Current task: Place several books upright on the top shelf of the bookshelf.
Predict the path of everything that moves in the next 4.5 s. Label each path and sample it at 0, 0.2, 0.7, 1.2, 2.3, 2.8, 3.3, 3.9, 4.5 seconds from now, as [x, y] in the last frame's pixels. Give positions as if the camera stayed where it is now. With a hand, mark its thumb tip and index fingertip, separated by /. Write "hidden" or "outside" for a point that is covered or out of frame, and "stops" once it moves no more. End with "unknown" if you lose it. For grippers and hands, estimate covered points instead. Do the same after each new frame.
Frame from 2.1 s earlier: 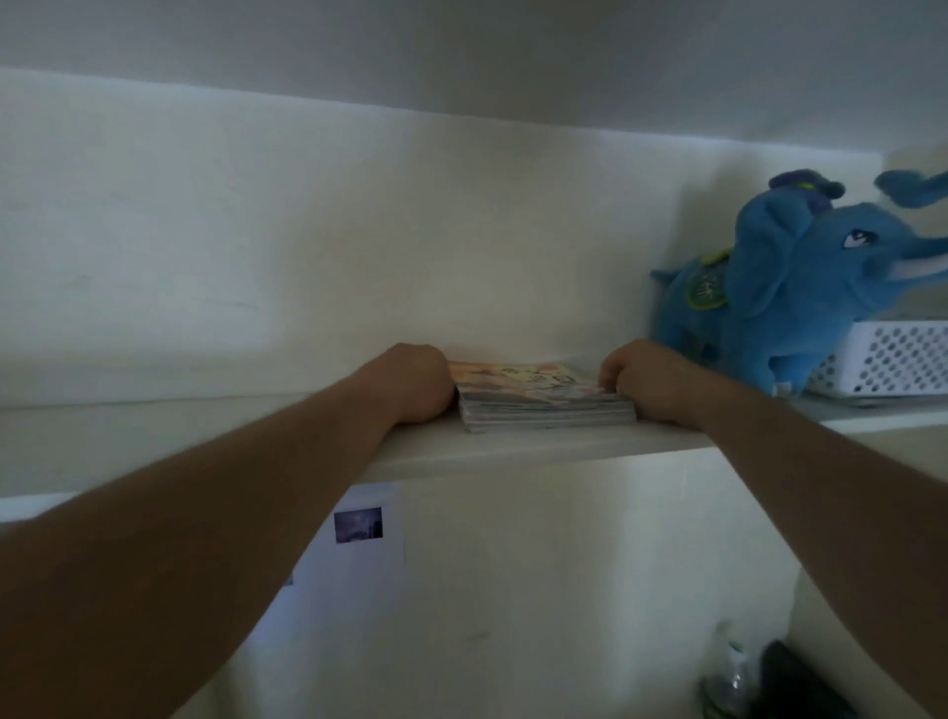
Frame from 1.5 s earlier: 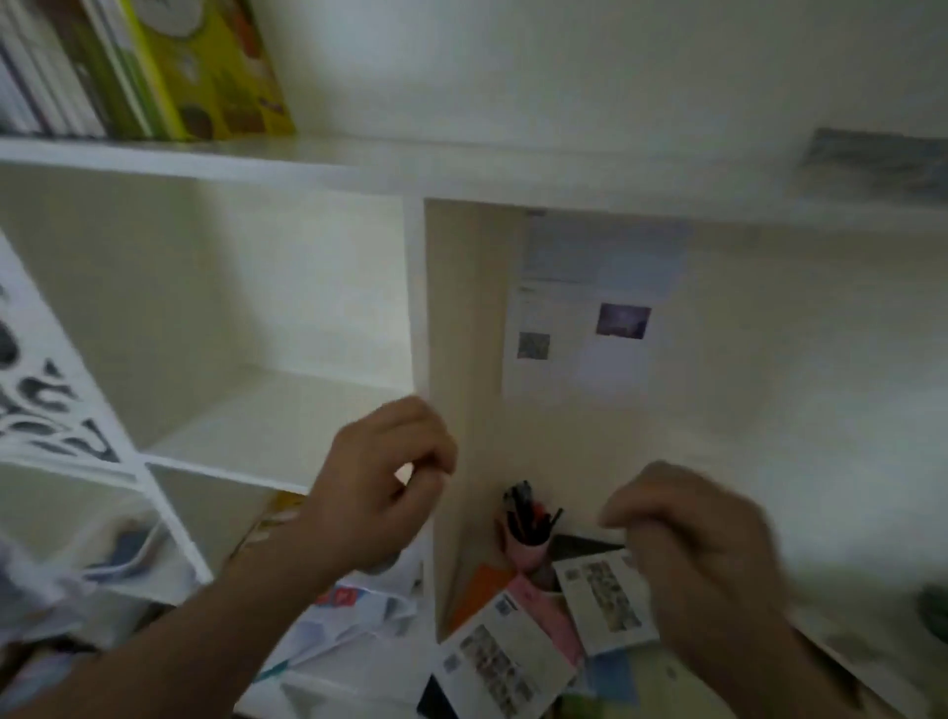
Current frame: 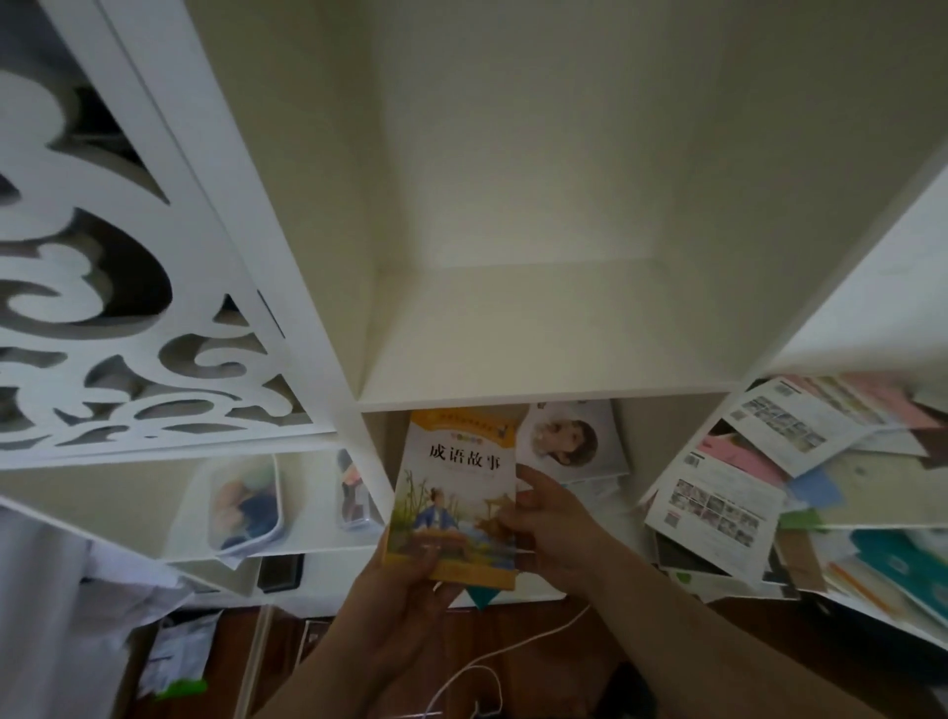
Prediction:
orange and white idiom storybook: [456, 494] [461, 496] [533, 525] hidden hidden hidden hidden outside outside
left hand: [449, 559]/[443, 511] [451, 595]/[462, 522] [520, 621]/[552, 560] unknown
right hand: [494, 516]/[492, 472] [505, 518]/[501, 460] [591, 547]/[562, 486] unknown

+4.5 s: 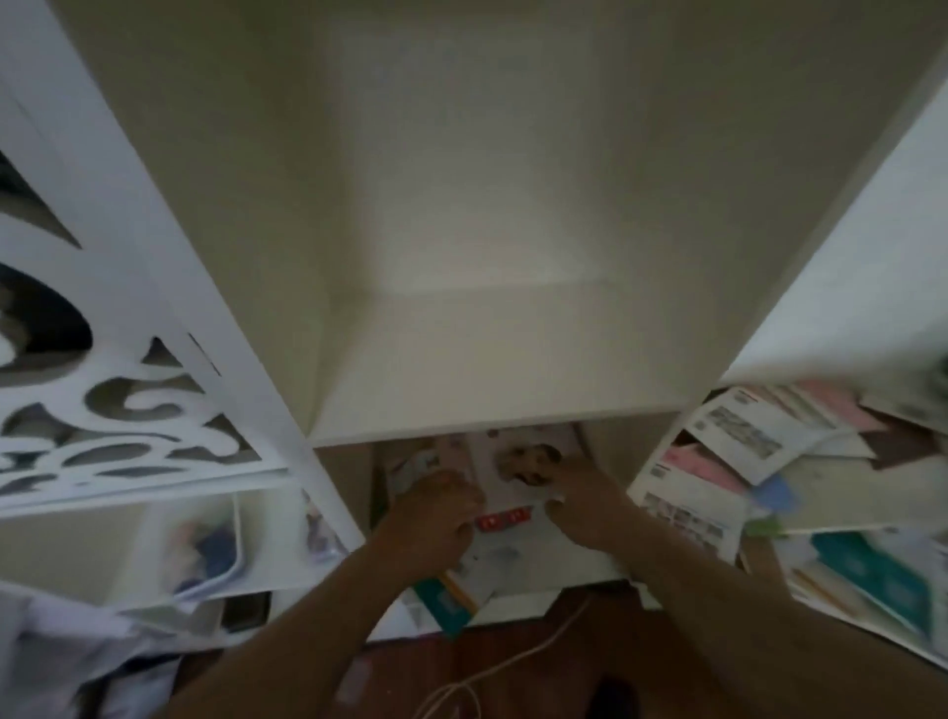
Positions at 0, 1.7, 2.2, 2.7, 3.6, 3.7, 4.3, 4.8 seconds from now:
white tongue diagnosis book: hidden [548, 570] [763, 643] hidden hidden hidden hidden hidden
left hand: [470, 517]/[486, 497] [536, 613]/[518, 572] [730, 716]/[678, 629] unknown
right hand: [546, 499]/[523, 465] [570, 581]/[571, 520] [790, 637]/[810, 551] unknown

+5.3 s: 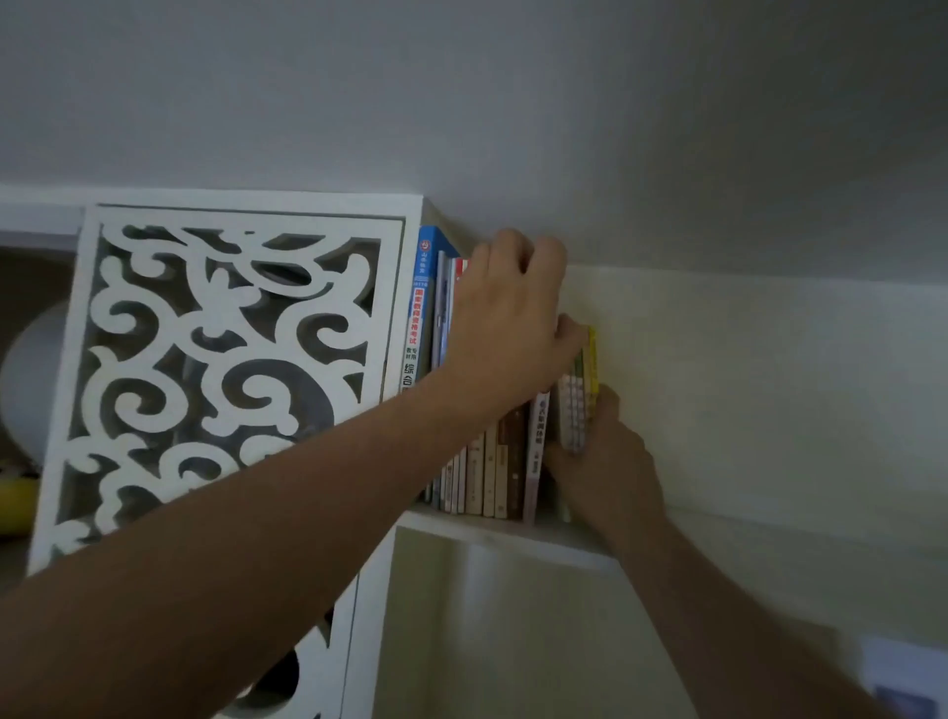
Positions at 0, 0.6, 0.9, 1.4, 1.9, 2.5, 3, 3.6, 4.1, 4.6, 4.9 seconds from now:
white tongue diagnosis book: [539, 430] [360, 329] [368, 341] [548, 338] [515, 400] [503, 393] stops
bunch of books with green and yellow ones at the end: [579, 400] [552, 392] [559, 411] [700, 410] [662, 408] [557, 391] [573, 400] stops
left hand: [563, 317]/[550, 280] [338, 276]/[321, 206] [343, 293]/[335, 226] [511, 272]/[502, 215] [553, 367]/[539, 303] [489, 423]/[494, 377] [479, 594]/[501, 541] outside outside outside outside
right hand: [546, 439]/[587, 392] [476, 470]/[570, 344] [505, 473]/[586, 344] [646, 469]/[745, 357] [622, 471]/[708, 352] [520, 420]/[545, 355] [561, 571]/[560, 496] outside outside outside outside

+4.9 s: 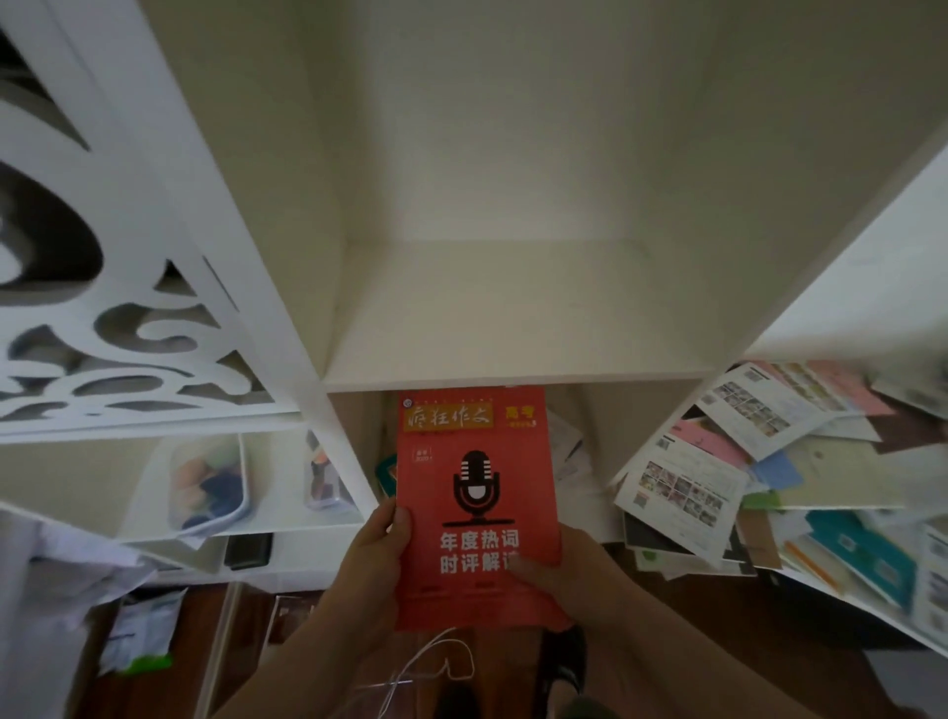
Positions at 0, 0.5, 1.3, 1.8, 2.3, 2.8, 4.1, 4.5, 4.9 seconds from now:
red magazine with microphone cover: [477, 507] [501, 582] hidden hidden hidden hidden hidden hidden hidden
left hand: [404, 506]/[423, 495] [502, 651]/[493, 579] unknown
right hand: [503, 556]/[504, 536] [544, 604]/[542, 567] outside unknown

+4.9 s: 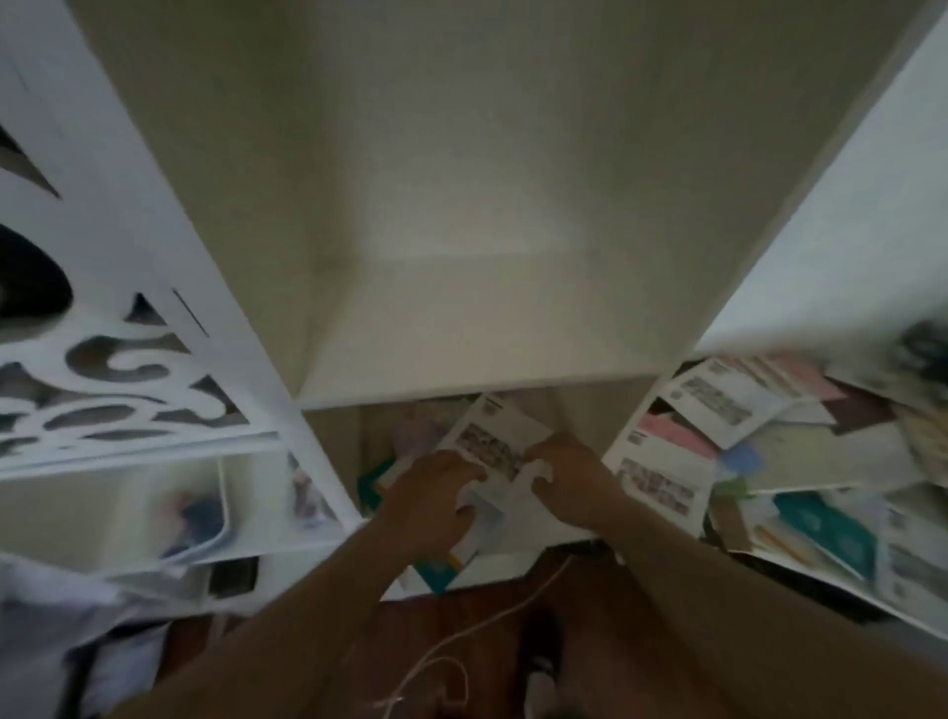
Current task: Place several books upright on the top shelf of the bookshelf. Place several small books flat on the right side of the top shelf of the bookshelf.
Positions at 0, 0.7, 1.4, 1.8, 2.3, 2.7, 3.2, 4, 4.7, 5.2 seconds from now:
small Mulan picture book: hidden [530, 465] [448, 499] [469, 518] [510, 510] outside outside outside outside outside
left hand: [473, 497]/[486, 468] [513, 505]/[486, 440] [426, 509]/[446, 509] [420, 441]/[429, 446] [467, 550]/[476, 525] [907, 503]/[941, 506] outside outside outside outside
right hand: [534, 474]/[525, 453] [547, 436]/[528, 427] [495, 477]/[497, 459] [486, 506]/[484, 479] [542, 503]/[539, 486] outside outside outside outside outside

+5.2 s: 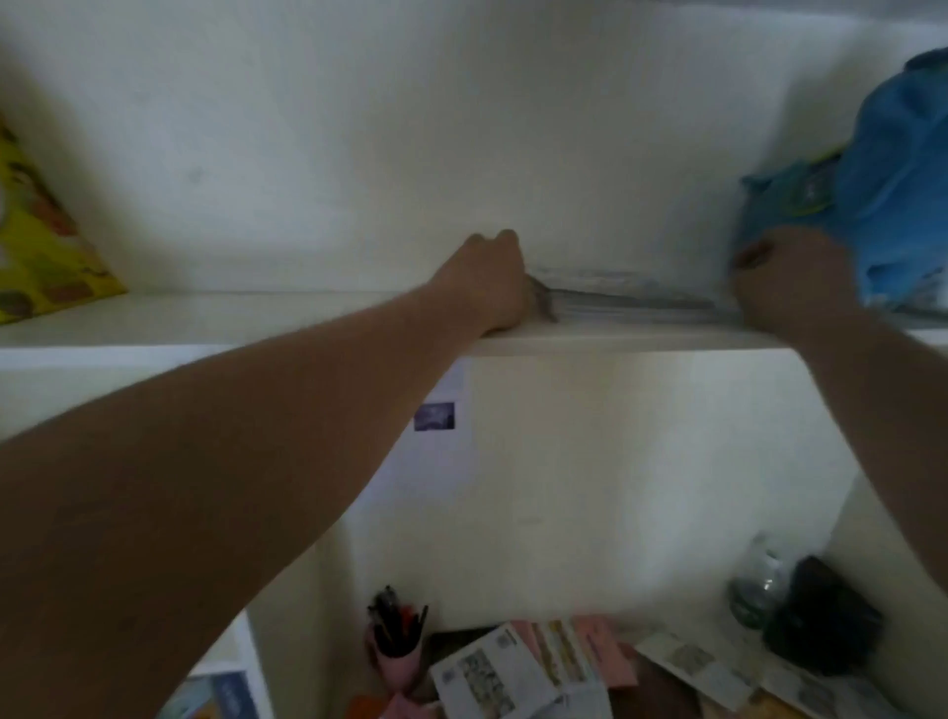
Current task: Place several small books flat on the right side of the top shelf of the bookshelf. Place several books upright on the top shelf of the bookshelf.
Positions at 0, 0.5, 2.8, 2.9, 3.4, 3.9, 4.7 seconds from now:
bunch of books with green and yellow ones at the end: [44, 245] [44, 245] [44, 245] [44, 245] outside [47, 169] [70, 167]
left hand: [516, 280]/[510, 248] outside unknown
right hand: [741, 278]/[730, 267] outside outside outside outside outside outside

